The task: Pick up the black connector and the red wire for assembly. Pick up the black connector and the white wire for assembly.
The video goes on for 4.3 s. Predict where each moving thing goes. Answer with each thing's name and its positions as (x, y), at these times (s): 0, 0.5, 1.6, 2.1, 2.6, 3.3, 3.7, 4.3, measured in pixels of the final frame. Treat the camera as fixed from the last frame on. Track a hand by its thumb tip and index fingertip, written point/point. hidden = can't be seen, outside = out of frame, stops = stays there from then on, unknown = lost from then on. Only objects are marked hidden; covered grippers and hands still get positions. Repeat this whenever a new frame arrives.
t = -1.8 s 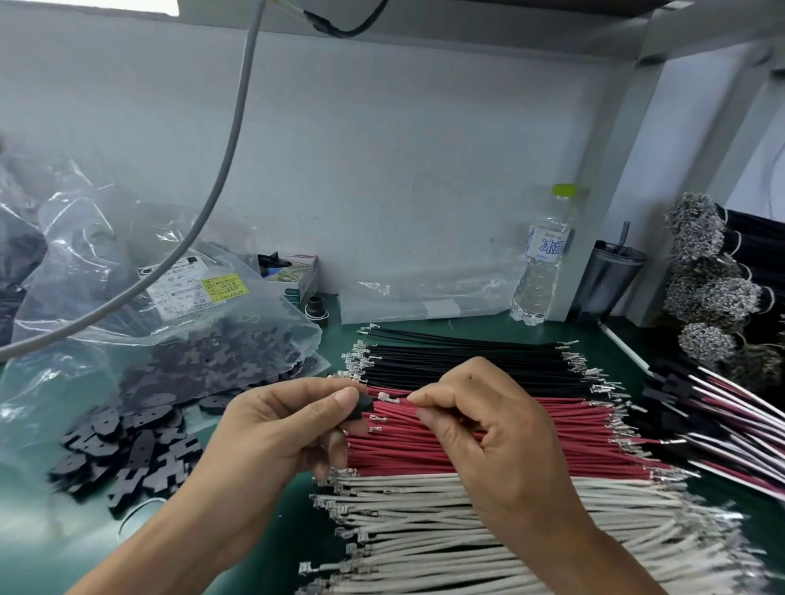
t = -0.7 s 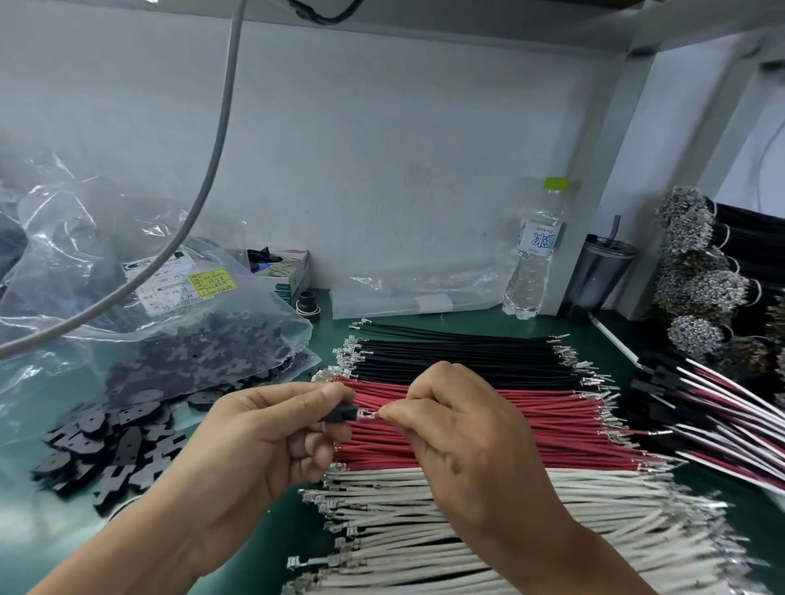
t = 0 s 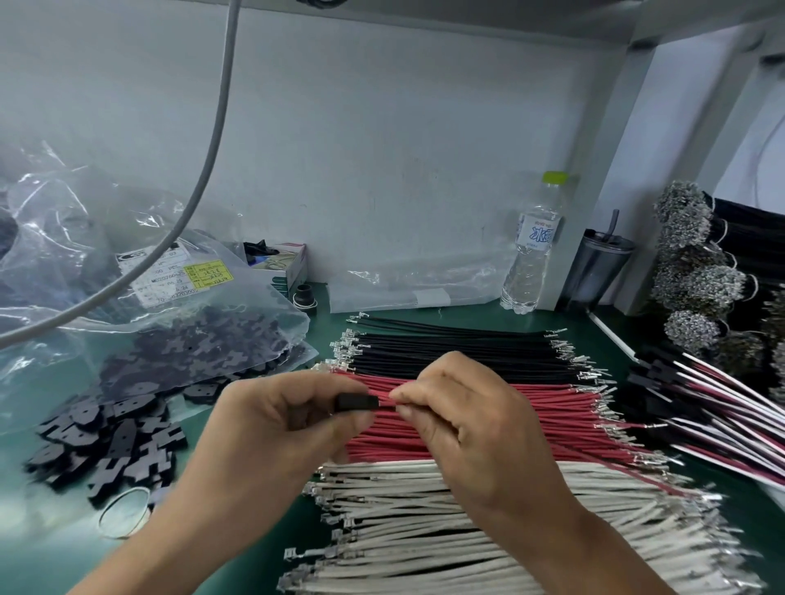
black connector: (356, 401) (356, 415) (335, 395) (343, 419) (344, 422) (661, 39) hidden hidden
red wire: (390, 404) (387, 422) (381, 401) (627, 465) (633, 459) (673, 150) hidden hidden
white wire: hidden hidden (382, 408) (375, 423) (373, 425) (687, 187) hidden hidden
left hand: (369, 430)/(371, 391) (367, 432)/(370, 419) (348, 411)/(347, 393) (360, 437)/(363, 426) (360, 438)/(364, 429) (249, 369)/(259, 360) unknown
right hand: (401, 402)/(394, 393) (395, 419)/(394, 422) (399, 417)/(389, 415) (385, 427)/(377, 426) (383, 415)/(390, 427) (672, 196)/(628, 199) unknown

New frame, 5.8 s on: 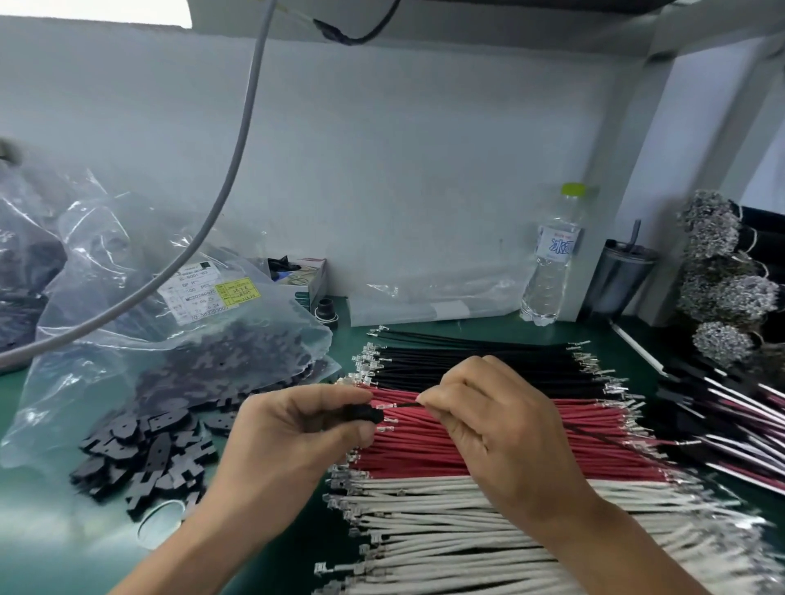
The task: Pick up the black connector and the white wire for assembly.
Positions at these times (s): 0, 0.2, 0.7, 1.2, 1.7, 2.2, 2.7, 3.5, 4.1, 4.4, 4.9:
black connector: (363, 413) (361, 413) (364, 418) (367, 424) (371, 431) (371, 426) (350, 392) (358, 396) (367, 404) (368, 409) (375, 407)
black wire: (411, 405) (410, 408) (410, 409) (409, 418) (402, 424) (398, 421) (401, 392) hidden hidden hidden hidden
red wire: hidden hidden hidden hidden hidden hidden (391, 431) (405, 403) (403, 404) stops
left hand: (374, 439)/(373, 397) (375, 436)/(376, 404) (379, 439)/(381, 403) (379, 448)/(380, 416) (384, 453)/(385, 423) (382, 445)/(380, 412) (356, 403)/(354, 382) (349, 400)/(356, 389) (355, 404)/(369, 398) (358, 411)/(372, 406) (386, 432)/(384, 389)
right hand: (430, 402)/(426, 397) (428, 400)/(424, 403) (428, 401)/(425, 402) (425, 414)/(417, 412) (411, 416)/(403, 411) (402, 410)/(404, 414) (388, 458)/(391, 455) (432, 407)/(414, 402) (429, 402)/(410, 399) (425, 408)/(411, 407) (423, 407)/(408, 406)

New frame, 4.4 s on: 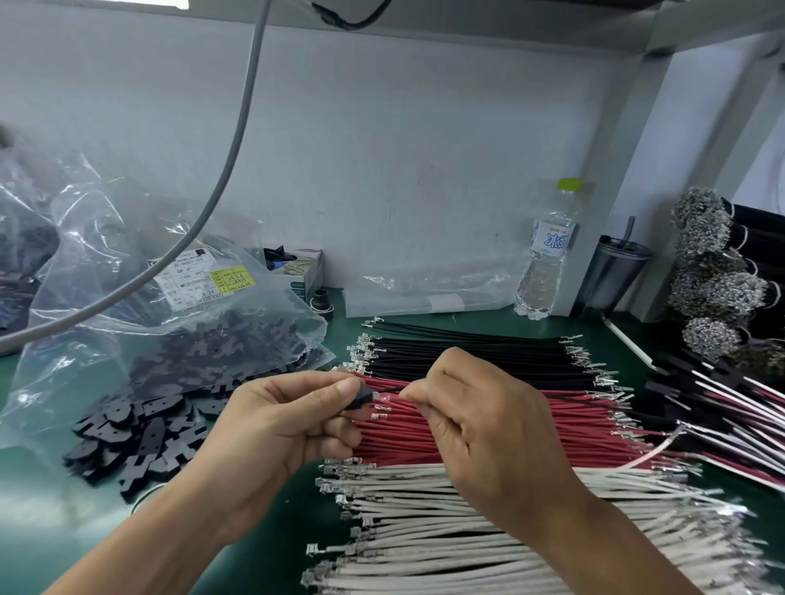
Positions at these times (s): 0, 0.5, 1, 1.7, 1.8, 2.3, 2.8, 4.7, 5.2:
black connector: (361, 396) (368, 393) (363, 405) (369, 405) (366, 405) (366, 403) (376, 404) (629, 170) (697, 368)
black wire: hidden hidden hidden (467, 428) (462, 429) (413, 416) hidden (723, 232) hidden
red wire: (395, 397) (396, 397) (396, 408) (537, 444) (531, 448) (421, 410) (436, 409) (736, 231) outside
white wire: hidden hidden hidden hidden hidden (423, 449) (442, 414) (756, 223) outside
left hand: (351, 397)/(365, 394) (378, 418)/(377, 376) (371, 420)/(373, 408) (380, 417)/(380, 405) (377, 415)/(376, 405) (373, 417)/(375, 402) (384, 424)/(385, 410) (198, 390)/(227, 403) unknown
right hand: (417, 395)/(403, 395) (415, 394)/(400, 394) (408, 399)/(408, 409) outside/(388, 567) outside/(381, 581) (444, 447)/(431, 459) (455, 416)/(456, 429) outside/(776, 218) outside

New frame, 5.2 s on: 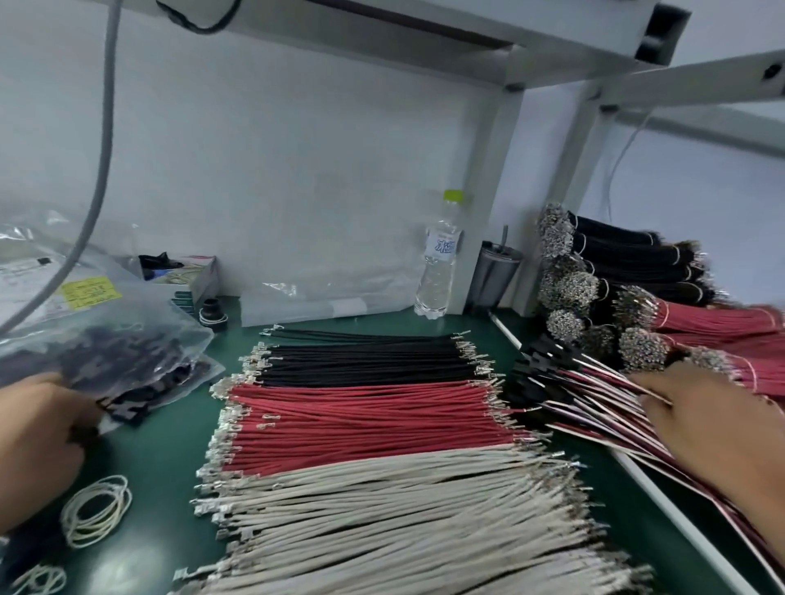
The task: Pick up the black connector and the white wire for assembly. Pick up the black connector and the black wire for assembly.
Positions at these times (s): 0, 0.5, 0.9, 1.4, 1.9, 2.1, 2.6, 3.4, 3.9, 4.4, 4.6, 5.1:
black connector: hidden (102, 417) (152, 408) (167, 420) (157, 425) (155, 424) (153, 415) (174, 419) (173, 416) (177, 411) (178, 410) (204, 391)
right hand: (650, 407)/(632, 385) (442, 353)/(430, 344) (343, 377)/(327, 371) (354, 389)/(338, 388) (352, 397)/(337, 396) (350, 398)/(335, 397) (351, 396)/(335, 396) (322, 347)/(311, 330) (317, 347)/(308, 343) (314, 361)/(305, 352) (313, 359)/(309, 358) (325, 339)/(306, 326)

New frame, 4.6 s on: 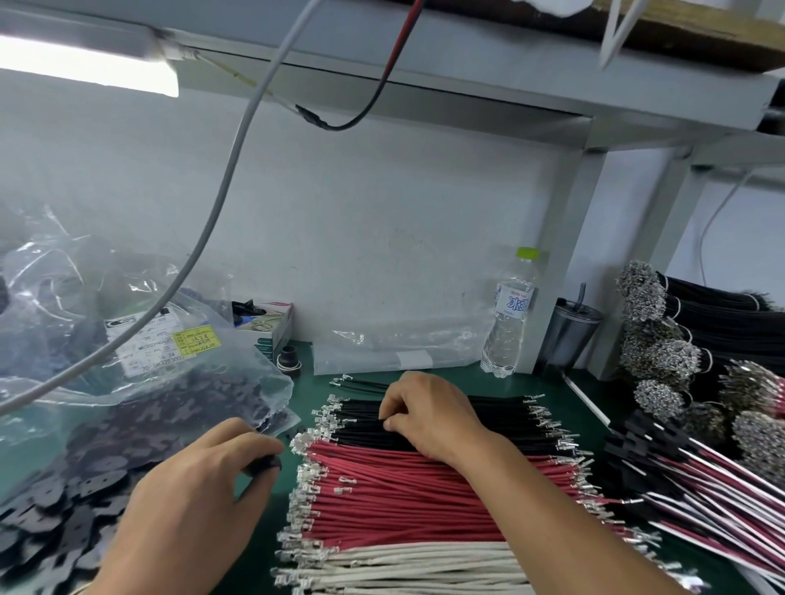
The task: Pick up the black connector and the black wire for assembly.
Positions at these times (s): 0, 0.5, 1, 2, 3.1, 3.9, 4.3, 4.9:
black connector: (261, 465) (294, 453) (314, 478) (333, 490) (282, 446) (323, 461) (330, 467) (339, 484)
black wire: hidden (376, 390) (370, 472) (364, 482) (371, 438) (380, 452) (382, 456) (394, 471)
red wire: hidden hidden hidden hidden (369, 487) (372, 479) (382, 470) (388, 490)
left hand: (276, 504)/(292, 472) (310, 481)/(304, 441) (330, 510)/(332, 471) (342, 516)/(342, 474) (295, 455)/(292, 434) (308, 470)/(320, 445) (315, 477)/(331, 458) (336, 486)/(340, 473)
right hand: (383, 416)/(379, 415) (408, 405)/(391, 392) (388, 461)/(379, 460) (373, 474)/(374, 479) (373, 484)/(368, 475) (388, 479)/(386, 479) (397, 471)/(400, 493) (399, 493)/(411, 516)

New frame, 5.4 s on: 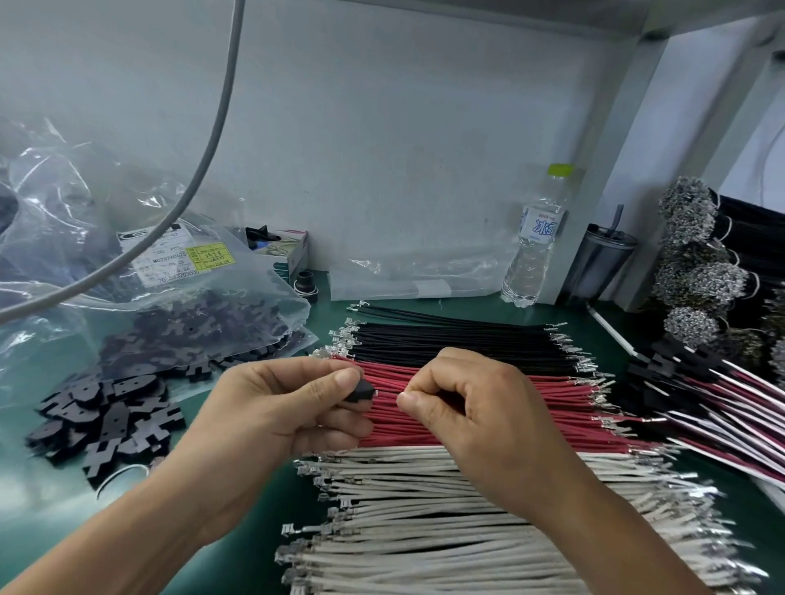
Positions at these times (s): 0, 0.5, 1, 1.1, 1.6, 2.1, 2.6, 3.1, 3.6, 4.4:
black connector: (359, 390) (350, 397) (348, 394) (347, 390) (346, 391) (350, 392) (354, 400) (355, 415) (359, 421) (353, 415)
black wire: (435, 386) (461, 398) (489, 411) (486, 408) (483, 408) hidden hidden hidden hidden hidden
red wire: (389, 397) (380, 409) (489, 418) (486, 415) (483, 416) hidden hidden hidden hidden hidden
white wire: hidden hidden hidden hidden (375, 528) (396, 408) (392, 408) (387, 419) (392, 423) (392, 414)
left hand: (352, 386)/(365, 375) (363, 421)/(367, 389) (366, 406)/(367, 384) (365, 402)/(366, 380) (364, 404)/(361, 376) (357, 415)/(360, 379) (368, 430)/(374, 391) (376, 441)/(379, 413) (381, 445)/(393, 427) (384, 439)/(397, 416)
right hand: (399, 396)/(411, 415) (387, 408)/(396, 427) (359, 544)/(351, 500) (360, 540)/(352, 496) (373, 519)/(364, 514) (401, 409)/(399, 419) (399, 409)/(396, 410) (396, 416)/(396, 417) (399, 406)/(401, 417) (405, 399)/(408, 411)

